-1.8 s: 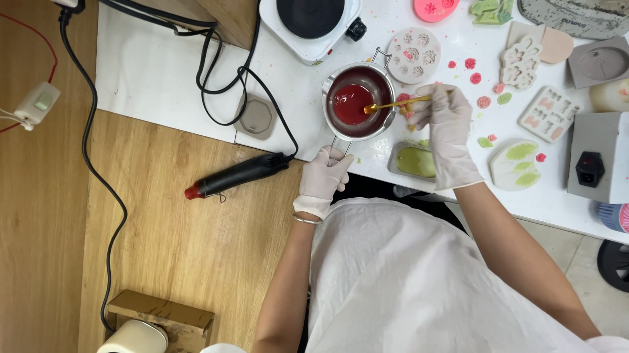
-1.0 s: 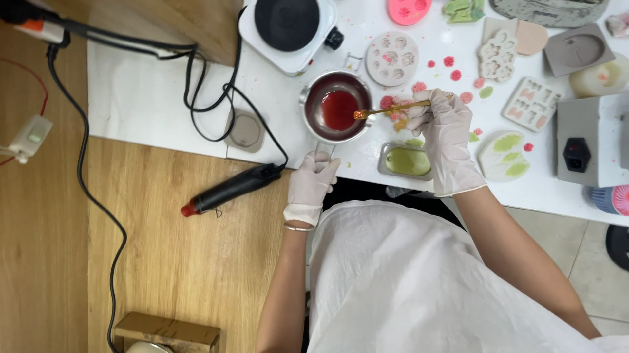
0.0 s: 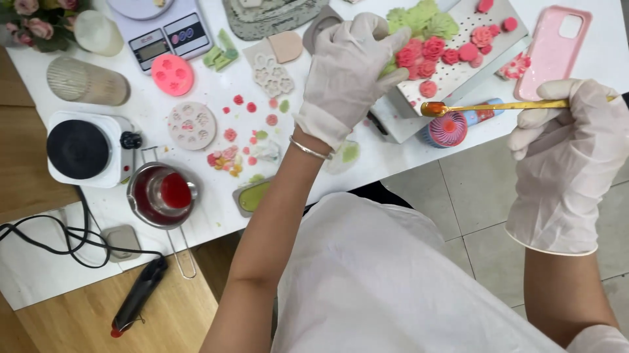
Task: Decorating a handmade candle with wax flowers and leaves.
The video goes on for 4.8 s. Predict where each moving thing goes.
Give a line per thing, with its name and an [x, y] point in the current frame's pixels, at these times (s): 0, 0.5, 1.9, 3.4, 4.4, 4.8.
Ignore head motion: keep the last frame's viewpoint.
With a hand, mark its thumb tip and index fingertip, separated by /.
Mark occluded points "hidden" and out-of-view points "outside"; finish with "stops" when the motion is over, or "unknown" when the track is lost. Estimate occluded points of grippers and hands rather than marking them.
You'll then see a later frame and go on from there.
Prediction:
long gold spoon: [516, 105] [530, 62] [504, 35] [512, 39] [515, 43] [501, 46]
left hand: [403, 74]/[405, 30] [406, 57]/[406, 29] [397, 51]/[397, 24] [414, 42]/[404, 18] [413, 40]/[379, 29] [408, 22]/[388, 19]
right hand: [586, 89]/[551, 103] [599, 52]/[560, 70] [579, 30]/[534, 44] [590, 44]/[549, 46] [585, 50]/[542, 71] [574, 46]/[536, 53]

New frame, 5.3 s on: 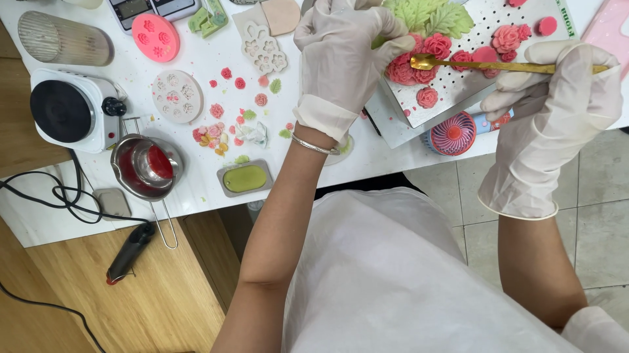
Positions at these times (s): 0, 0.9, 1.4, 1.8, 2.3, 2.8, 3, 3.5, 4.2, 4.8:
long gold spoon: [511, 67] [515, 67] [553, 58] [560, 60] [566, 62] [511, 63] [508, 62] [512, 64] [549, 69] [557, 69]
left hand: [415, 44]/[393, 36] [414, 46]/[394, 39] [412, 43]/[390, 34] [410, 52]/[390, 33] [409, 48]/[387, 26] [410, 51]/[393, 25] [411, 51]/[393, 25] [413, 47]/[388, 18] stops
right hand: [577, 69]/[536, 76] [582, 65]/[538, 74] [626, 81]/[583, 83] unknown

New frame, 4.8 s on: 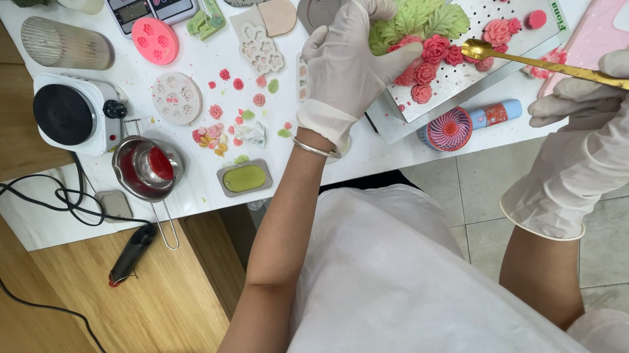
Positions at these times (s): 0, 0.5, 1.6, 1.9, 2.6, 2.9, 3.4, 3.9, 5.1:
long gold spoon: [555, 67] [555, 68] [530, 79] [499, 80] [487, 85] [486, 87] [552, 76] [622, 87] [406, 143]
left hand: [414, 51]/[383, 17] [413, 46]/[378, 15] [412, 53]/outside [409, 54]/outside [409, 54]/outside [410, 53]/outside [403, 48]/outside [391, 39]/[380, 19] [211, 173]/[188, 150]
right hand: [603, 92]/[573, 97] [595, 92]/[574, 99] [611, 84]/[560, 90] [556, 79]/[536, 80] [540, 84]/[521, 85] [541, 81]/[519, 87] outside/[577, 97] outside [503, 128]/[462, 143]

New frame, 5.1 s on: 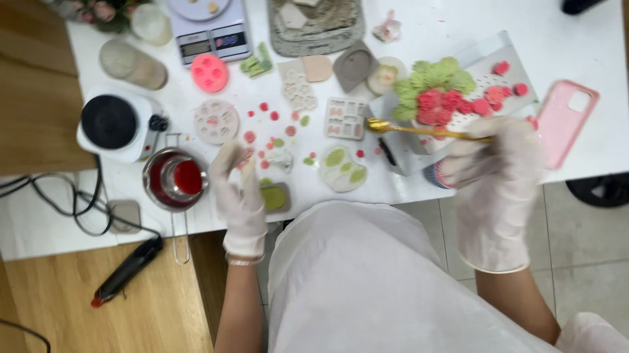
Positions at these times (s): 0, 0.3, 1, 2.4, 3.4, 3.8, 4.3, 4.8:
long gold spoon: [437, 133] [260, 156] [198, 198] [192, 174] stops
large pink wax rose: [494, 95] [494, 95] [494, 95] [495, 86] [527, 92] [492, 116] [474, 84] [457, 84]
left hand: [254, 167]/[236, 146] [175, 241]/[148, 240] [91, 223]/[64, 193] [436, 142]/[435, 133] [478, 120]/[488, 112] [495, 123]/[488, 97] [450, 113]/[429, 82] [442, 99]/[411, 59]
right hand: [507, 126]/[476, 141] [265, 162]/[260, 167] [191, 215]/[194, 199] [496, 92]/[508, 75] [534, 77]/[535, 76] [528, 110]/[527, 89] [477, 83]/[477, 66] [460, 77]/[456, 68]

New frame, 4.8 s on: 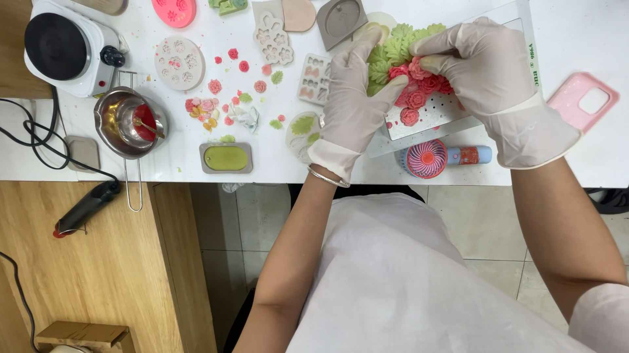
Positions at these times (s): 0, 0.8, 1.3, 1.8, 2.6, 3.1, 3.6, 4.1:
large pink wax rose: [420, 68] [417, 64] [415, 65] [440, 64] stops
small pink wax flower: [465, 101] [465, 101] [465, 101] [465, 101] [465, 101] [465, 101] [465, 101] [490, 104]
left hand: [405, 82]/[375, 29] [405, 83]/[377, 31] [407, 84]/[377, 33] [376, 69]/[347, 28] [354, 72]/[343, 42] [104, 206]/[75, 193] [95, 170]/[74, 151] [258, 149]/[254, 131]
right hand: [423, 59]/[421, 48] [423, 76]/[428, 51] [425, 78]/[427, 53] [506, 45]/[516, 35] [504, 47]/[493, 32] [206, 181]/[194, 141] [255, 174]/[261, 157] [477, 110]/[511, 110]

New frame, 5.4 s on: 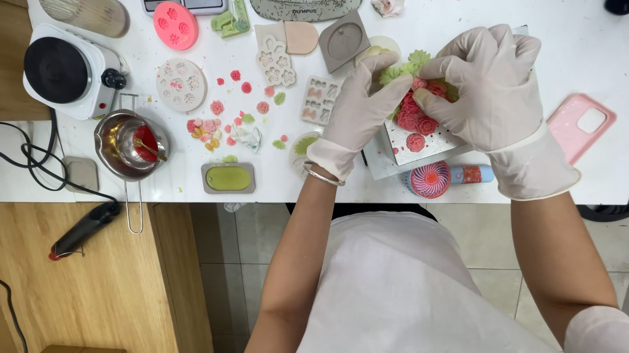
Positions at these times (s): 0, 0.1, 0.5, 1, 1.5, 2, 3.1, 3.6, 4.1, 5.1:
long gold spoon: [150, 150] [150, 150] [150, 150] [150, 150] [150, 150] [150, 150] [150, 150] [138, 160] [173, 155] [323, 174]
small steel melting pot: [131, 144] [131, 144] [131, 144] [131, 144] [131, 144] [131, 144] [131, 144] [120, 162] [106, 167] [59, 188]
small pink wax flower: [421, 83] [421, 85] [417, 87] [415, 88] [428, 77] [522, 121] hidden hidden hidden [384, 182]
left hand: [406, 83]/[394, 58] [409, 83]/[399, 59] [408, 82]/[403, 62] [406, 78]/[407, 60] [404, 78]/[406, 59] [360, 101]/[348, 72] [101, 229]/[58, 220] [112, 220]/[120, 224] [110, 221]/[115, 227] [116, 211]/[96, 191]
right hand: [418, 99]/[432, 79] [419, 100]/[430, 78] [419, 102]/[426, 80] [423, 97]/[421, 80] [434, 84]/[443, 70] [526, 116]/[525, 121] [128, 204]/[137, 166] [95, 177]/[100, 169] [140, 159]/[141, 163] [340, 196]/[320, 196]

